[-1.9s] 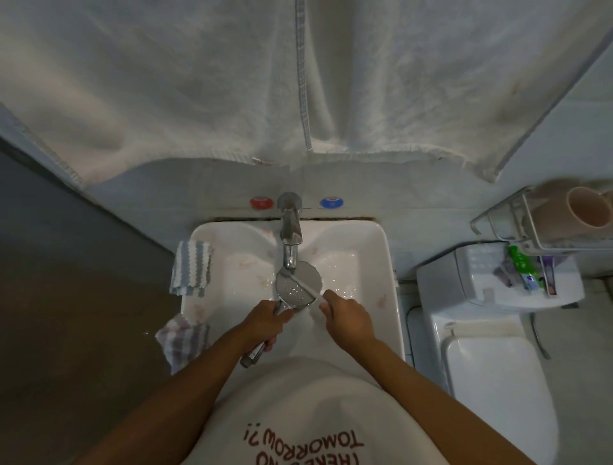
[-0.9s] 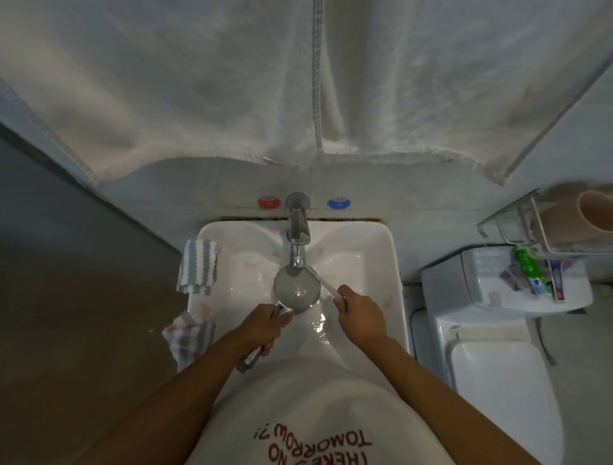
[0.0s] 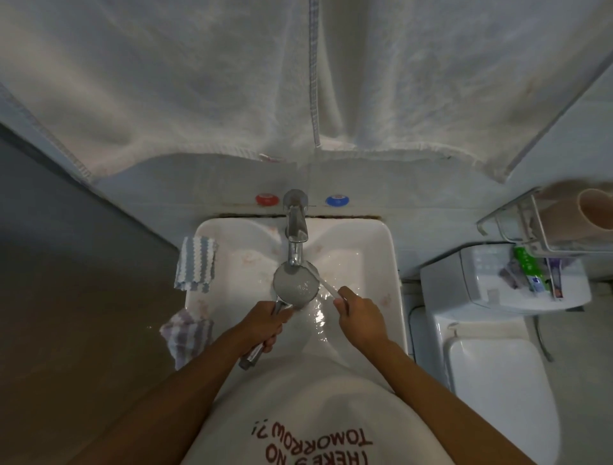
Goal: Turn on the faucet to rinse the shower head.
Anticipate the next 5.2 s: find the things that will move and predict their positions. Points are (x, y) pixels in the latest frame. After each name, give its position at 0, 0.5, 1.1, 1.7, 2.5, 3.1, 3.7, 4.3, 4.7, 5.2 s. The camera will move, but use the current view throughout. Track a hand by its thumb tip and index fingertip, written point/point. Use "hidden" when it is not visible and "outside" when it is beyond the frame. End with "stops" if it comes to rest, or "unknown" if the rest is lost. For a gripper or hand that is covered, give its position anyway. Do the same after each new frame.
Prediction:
chrome handheld shower head: (293, 288) (296, 286) (285, 277) (301, 286) (303, 282) (287, 278) (292, 278) (292, 280) (293, 281) (298, 281)
white toothbrush: (328, 287) (322, 286) (319, 291) (314, 285) (311, 288) (311, 291) (326, 283) (326, 280) (329, 287) (303, 293)
right hand: (339, 298)/(342, 304) (333, 295)/(336, 302) (335, 304)/(337, 308) (327, 296)/(329, 298) (325, 303)/(325, 299) (329, 304)/(332, 305) (337, 297)/(340, 300) (334, 289)/(338, 294) (336, 297)/(340, 300) (322, 309)/(323, 305)

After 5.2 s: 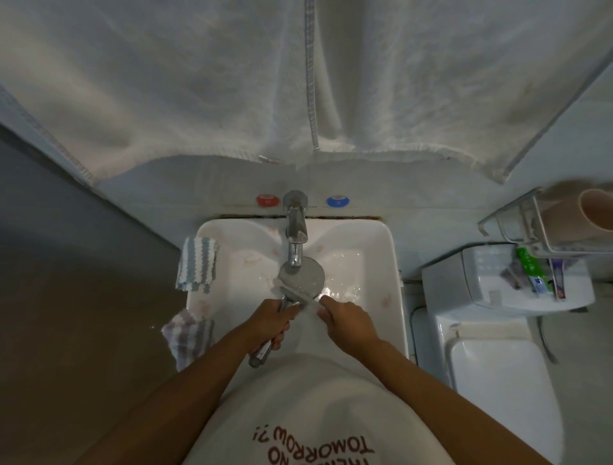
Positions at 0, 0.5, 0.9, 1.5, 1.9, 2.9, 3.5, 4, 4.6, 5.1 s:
chrome handheld shower head: (299, 282) (287, 277) (295, 273) (299, 274) (288, 272) (257, 274) (274, 277) (273, 265) (303, 274) (302, 277)
white toothbrush: (301, 294) (346, 299) (311, 266) stops
left hand: (300, 306)/(293, 317) (289, 293)/(288, 310) (299, 283)/(312, 299) (307, 272)/(284, 263) (296, 261)/(274, 255) (248, 258)/(239, 271) (267, 259)/(257, 272) (302, 283)/(301, 263) (312, 287)/(313, 255) (286, 259)/(286, 261)
right hand: (322, 309)/(323, 306) (357, 327)/(361, 328) (305, 284)/(290, 315) (316, 309)/(318, 316) (312, 288)/(320, 291) (306, 279)/(305, 275) (308, 279)/(308, 281) (316, 273)/(314, 277) (327, 287)/(328, 285) (326, 292)/(325, 287)

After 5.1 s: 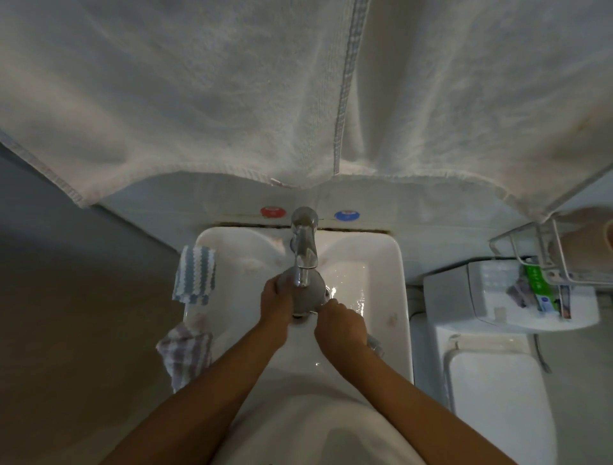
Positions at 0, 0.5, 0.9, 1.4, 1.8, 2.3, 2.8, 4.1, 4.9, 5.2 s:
chrome handheld shower head: (306, 295) (314, 293) (304, 294) (289, 284) (307, 311) (285, 280) (300, 314) (301, 291) (308, 302) (287, 295)
left hand: (291, 275)/(290, 276) (290, 277)/(301, 286) (281, 276)/(300, 282) (315, 309)/(318, 286) (310, 309)/(305, 285) (309, 308)/(316, 289) (305, 283)/(308, 292) (284, 279)/(310, 280) (296, 290)/(288, 281) (317, 321)/(323, 301)
right hand: (331, 313)/(330, 306) (340, 315)/(339, 311) (331, 308)/(333, 298) (320, 304)/(325, 299) (323, 317)/(323, 312) (323, 311)/(321, 305) (341, 330)/(334, 313) (327, 318)/(325, 314) (331, 326)/(331, 315) (328, 324)/(327, 318)

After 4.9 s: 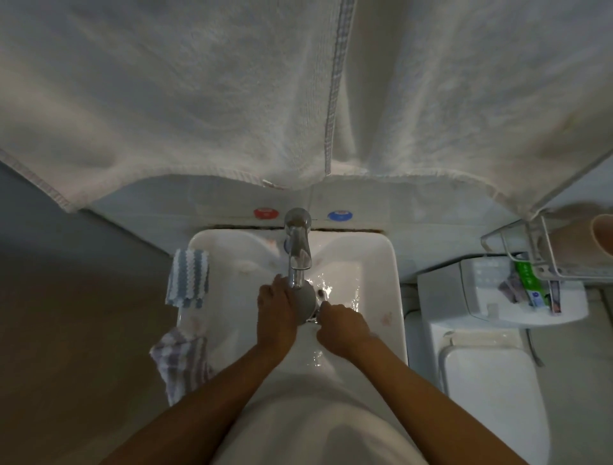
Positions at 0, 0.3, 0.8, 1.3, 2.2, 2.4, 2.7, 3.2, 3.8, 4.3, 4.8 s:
chrome handheld shower head: (303, 303) (282, 297) (291, 305) (289, 295) (287, 318) (289, 314) (273, 302) (266, 313) (298, 307) (341, 294) (385, 296)
left hand: (291, 291)/(283, 283) (312, 321)/(318, 301) (278, 278)/(300, 282) (263, 279)/(288, 283) (286, 285)/(286, 305) (288, 285)/(285, 298) (265, 276)/(263, 289) (262, 281)/(259, 296) (303, 256)/(286, 278) (275, 315)/(282, 333) (308, 346)/(319, 356)
right hand: (326, 327)/(326, 315) (323, 325)/(323, 318) (329, 327)/(325, 317) (322, 318)/(318, 317) (322, 323)/(318, 312) (314, 296)/(311, 294) (290, 301)/(291, 280) (306, 316)/(314, 304) (333, 332)/(337, 321) (355, 314)/(360, 330) (389, 320)/(388, 340)

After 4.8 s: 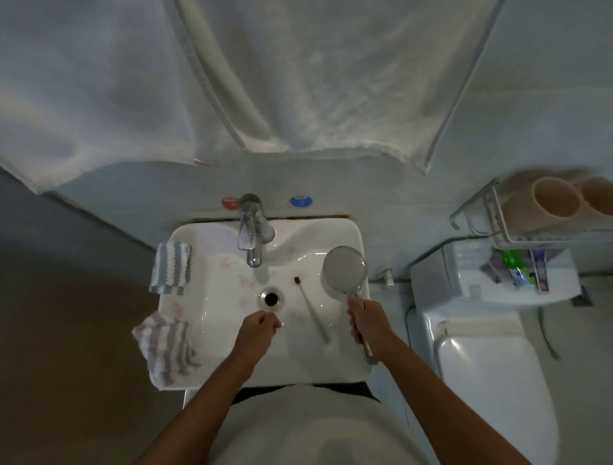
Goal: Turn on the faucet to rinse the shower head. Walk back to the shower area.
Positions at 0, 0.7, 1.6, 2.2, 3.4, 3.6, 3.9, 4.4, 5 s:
chrome handheld shower head: (345, 273) outside outside outside outside outside outside outside outside
metal shower hose: (543, 333) (543, 333) (543, 333) (543, 333) (543, 333) (543, 333) (543, 333) (543, 333) (529, 297)
left hand: (271, 321)/(280, 329) (344, 402)/(341, 416) outside outside outside outside outside (605, 368)/(604, 365) (553, 354)/(555, 349)
right hand: (350, 296)/(348, 315) outside outside outside outside outside outside outside outside

